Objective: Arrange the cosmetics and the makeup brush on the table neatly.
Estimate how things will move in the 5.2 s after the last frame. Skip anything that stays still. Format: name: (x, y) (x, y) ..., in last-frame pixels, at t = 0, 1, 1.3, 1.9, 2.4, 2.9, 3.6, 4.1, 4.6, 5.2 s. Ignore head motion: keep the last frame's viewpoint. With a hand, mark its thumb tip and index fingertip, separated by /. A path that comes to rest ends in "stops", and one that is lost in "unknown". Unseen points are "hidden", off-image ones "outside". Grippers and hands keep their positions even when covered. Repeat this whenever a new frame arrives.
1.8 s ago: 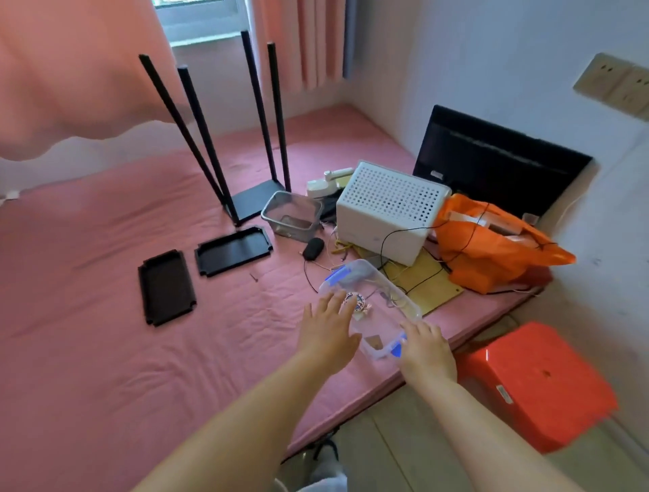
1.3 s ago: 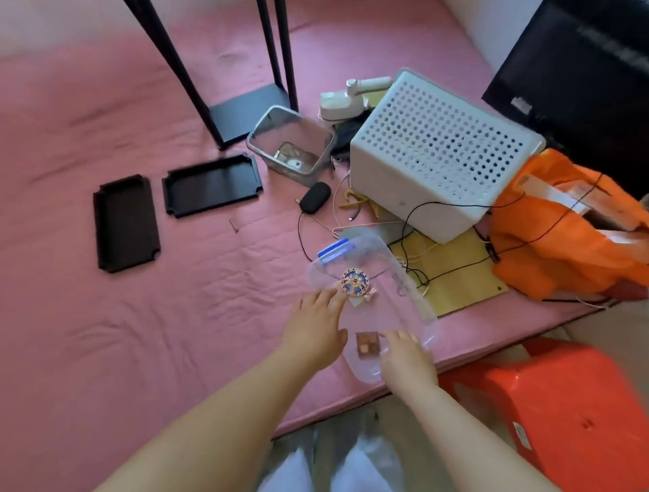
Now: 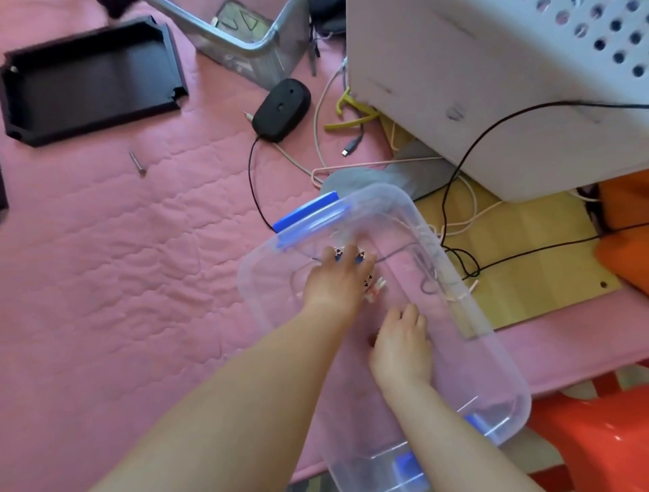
blue-patterned rose-gold compact: (352, 267) outside hidden hidden hidden hidden hidden hidden hidden hidden
brown eyeshadow palette: (374, 339) (112, 450) hidden hidden hidden hidden hidden hidden hidden hidden
left hand: (355, 287)/(367, 249) outside unknown
right hand: (389, 344)/(390, 325) (148, 458)/(159, 375) unknown

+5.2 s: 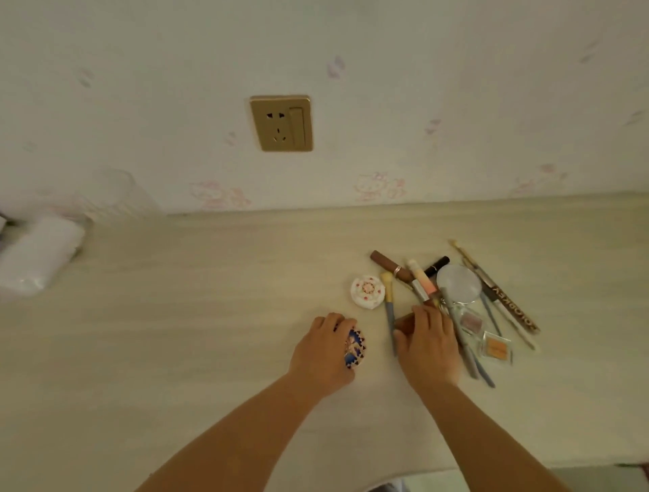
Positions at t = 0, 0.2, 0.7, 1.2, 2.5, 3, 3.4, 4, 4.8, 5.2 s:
blue-patterned rose-gold compact: (352, 347) (350, 344) (345, 333) (341, 346) (287, 346) (290, 348) (297, 350) (294, 328) (274, 294) (272, 253)
brown eyeshadow palette: (405, 325) (409, 328) (409, 325) (406, 317) (425, 326) stops
left hand: (352, 364)/(356, 316) (361, 363)/(352, 312) (351, 352)/(353, 301) (350, 367)/(342, 315) (302, 376)/(282, 323) (308, 376)/(287, 331) (301, 386)/(284, 333) (291, 345)/(270, 311) (262, 300)/(267, 297) (257, 251)/(260, 266)
right hand: (397, 328)/(415, 308) (401, 331)/(419, 318) (396, 333)/(410, 310) (399, 331)/(409, 307) (294, 336)/(271, 327) (290, 339)/(272, 335) (306, 327)/(288, 354) (323, 309)/(315, 294) (281, 299)/(278, 290) (280, 255)/(277, 247)

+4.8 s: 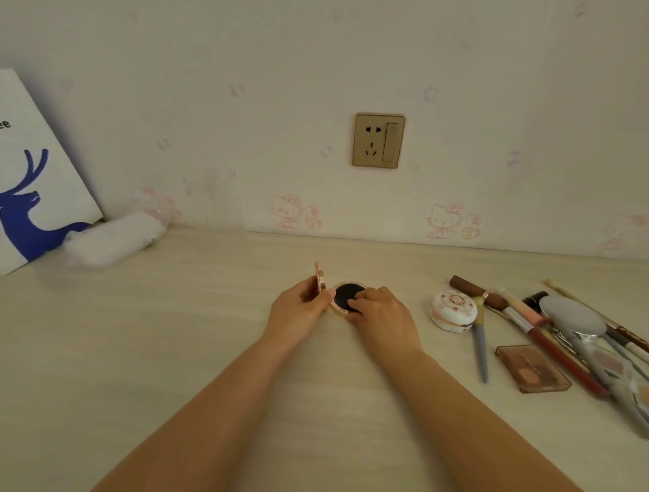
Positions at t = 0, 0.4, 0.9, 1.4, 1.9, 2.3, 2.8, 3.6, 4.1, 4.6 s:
blue-patterned rose-gold compact: (343, 295) (340, 263) (341, 245) (346, 247) stops
white floral round compact: (453, 310) (453, 310) (453, 310) (453, 310) (454, 305) (443, 298) (376, 296) (401, 311) (388, 304) (378, 300)
left hand: (333, 289)/(337, 290) (330, 251)/(329, 268) (333, 235)/(331, 234) (352, 278)/(355, 268) (465, 323)/(448, 276) (463, 306)/(438, 270) (382, 305)/(372, 268) (414, 298)/(400, 291) (395, 294)/(379, 279) (394, 303)/(379, 278)
right hand: (349, 301)/(343, 298) (348, 267)/(344, 263) (350, 252)/(345, 244) (382, 308)/(374, 286) (483, 340)/(486, 326) (464, 331)/(465, 316) (365, 314)/(383, 273) (417, 287)/(388, 301) (420, 290)/(398, 284) (392, 315)/(378, 288)

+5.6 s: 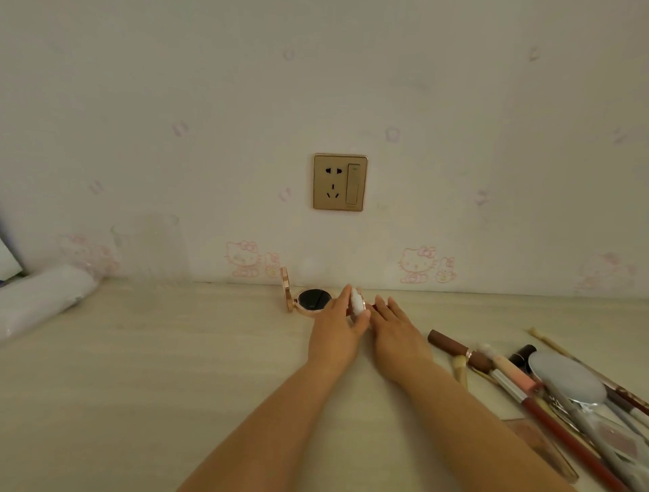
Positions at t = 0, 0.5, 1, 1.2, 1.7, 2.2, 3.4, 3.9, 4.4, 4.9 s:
white floral round compact: (359, 304) (355, 296) (358, 299) (373, 305) stops
silver compact with key ring: (567, 377) (567, 377) (567, 377) (567, 377) (567, 377) (576, 375) (363, 388) (367, 405) (368, 410) (361, 403)
left hand: (368, 308)/(351, 281) (360, 295)/(358, 288) (360, 305)/(350, 308) (348, 318)/(341, 304) (553, 389)/(557, 391) (609, 397)/(558, 358) (384, 433)/(366, 333) (398, 450)/(369, 352) (397, 449)/(365, 357) (365, 407)/(336, 337)
right hand: (376, 327)/(366, 293) (366, 312)/(367, 286) (374, 314)/(376, 285) (400, 334)/(393, 299) (607, 415)/(589, 388) (637, 415)/(606, 395) (385, 364)/(338, 364) (387, 377)/(340, 379) (388, 388)/(344, 378) (385, 385)/(345, 383)

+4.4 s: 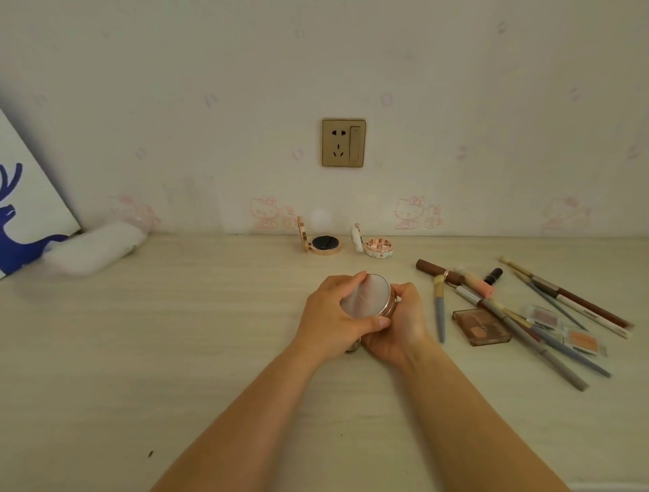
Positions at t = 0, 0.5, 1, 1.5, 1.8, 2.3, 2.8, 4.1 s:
silver compact with key ring: (368, 297) (363, 291) (355, 274) (403, 235) (413, 231) (422, 239) (422, 237) (431, 239)
left hand: (388, 318)/(366, 266) (366, 293)/(345, 251) (369, 280)/(352, 243) (416, 236)/(389, 202) (426, 231)/(403, 204) (430, 243)/(410, 214) (428, 240)/(412, 209) (495, 334)/(476, 309)
right hand: (382, 286)/(351, 284) (380, 287)/(352, 285) (365, 290)/(355, 270) (412, 255)/(410, 246) (423, 246)/(417, 230) (431, 250)/(419, 240) (431, 250)/(420, 238) (504, 314)/(495, 311)

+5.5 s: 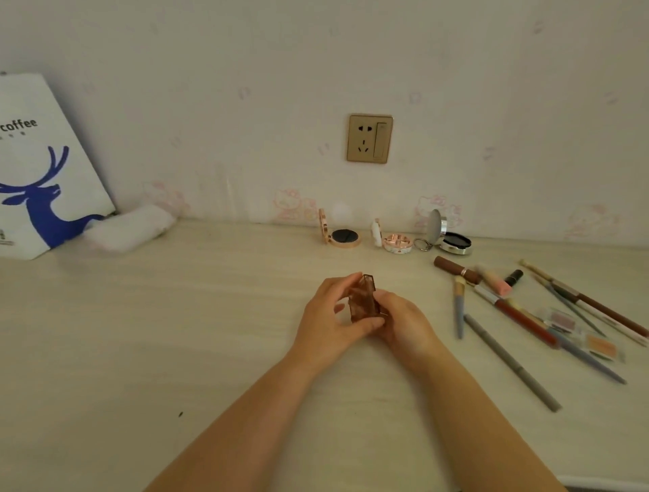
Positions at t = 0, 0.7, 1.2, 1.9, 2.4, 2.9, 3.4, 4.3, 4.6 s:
brown eyeshadow palette: (363, 299) (368, 303) (365, 301) (350, 301) (344, 280) (336, 267) stops
left hand: (378, 319)/(363, 271) (374, 315)/(359, 274) (365, 301)/(352, 266) (343, 303)/(339, 274) (332, 279)/(327, 246) (321, 263)/(312, 234) (322, 258)/(323, 255) (586, 321)/(534, 313) (573, 317)/(544, 326)
right hand: (372, 293)/(350, 295) (382, 300)/(351, 301) (379, 292)/(375, 276) (357, 306)/(364, 280) (351, 283)/(359, 262) (342, 270)/(351, 251) (373, 275)/(370, 274) (608, 338)/(600, 329) (618, 340)/(602, 329)

